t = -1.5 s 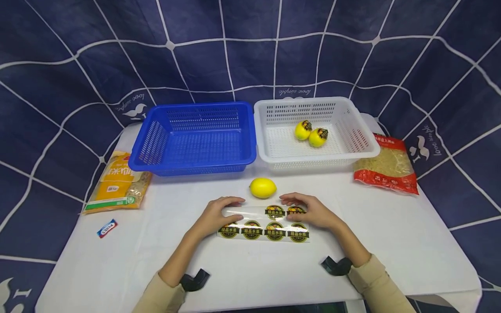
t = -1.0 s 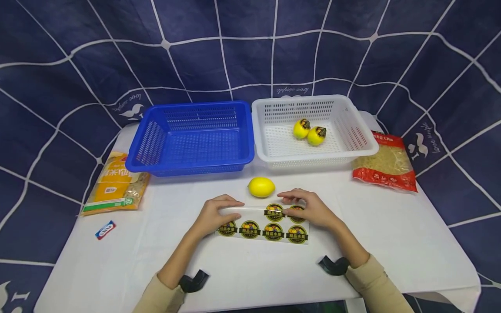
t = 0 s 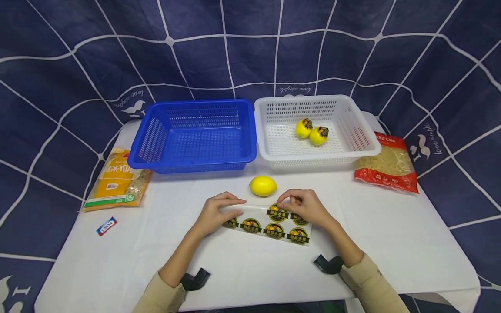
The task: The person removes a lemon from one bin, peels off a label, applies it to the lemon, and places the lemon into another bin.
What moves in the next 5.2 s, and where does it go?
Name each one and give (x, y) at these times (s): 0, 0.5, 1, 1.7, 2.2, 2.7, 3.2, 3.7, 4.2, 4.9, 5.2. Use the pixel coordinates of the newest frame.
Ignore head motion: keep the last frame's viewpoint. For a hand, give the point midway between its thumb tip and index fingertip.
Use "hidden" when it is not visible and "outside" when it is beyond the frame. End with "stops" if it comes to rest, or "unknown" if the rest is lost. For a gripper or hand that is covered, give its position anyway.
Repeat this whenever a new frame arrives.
round black and gold sticker: (277, 212) (276, 205) (277, 202) (274, 191) (269, 192) (267, 192) (267, 192) (266, 191) stops
left hand: (239, 210) (238, 210) (233, 198) (262, 187) (262, 191) (263, 192) (263, 193) (262, 193) (260, 191) (261, 188) (259, 185)
right hand: (277, 207) (279, 204) (280, 201) (278, 192) (271, 189) (267, 186) (265, 186) (266, 187) stops

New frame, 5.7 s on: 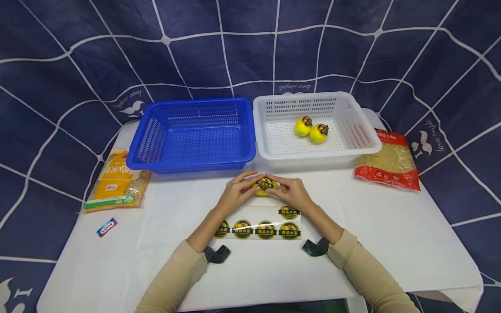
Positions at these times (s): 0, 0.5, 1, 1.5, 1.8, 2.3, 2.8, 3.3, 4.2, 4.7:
yellow lemon: (265, 186) (264, 186) (265, 186) (264, 187) (263, 188) (264, 188) (264, 188) (281, 143) (288, 108) (293, 109)
round black and gold sticker: (265, 183) (265, 182) (266, 183) (265, 184) (264, 185) (264, 188) (266, 187) (282, 143) (289, 105) (295, 106)
left hand: (258, 184) (257, 182) (257, 181) (257, 182) (260, 187) (260, 188) (260, 189) (278, 144) (288, 105) (294, 106)
right hand: (264, 185) (266, 182) (266, 181) (266, 182) (267, 182) (316, 156) (336, 150) stops

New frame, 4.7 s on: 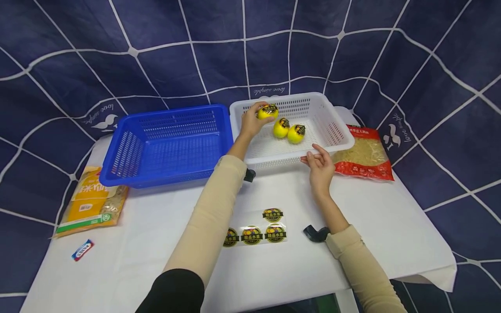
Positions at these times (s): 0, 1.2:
yellow lemon: (268, 112) (265, 123)
round black and gold sticker: (269, 109) (267, 121)
left hand: (269, 108) (266, 119)

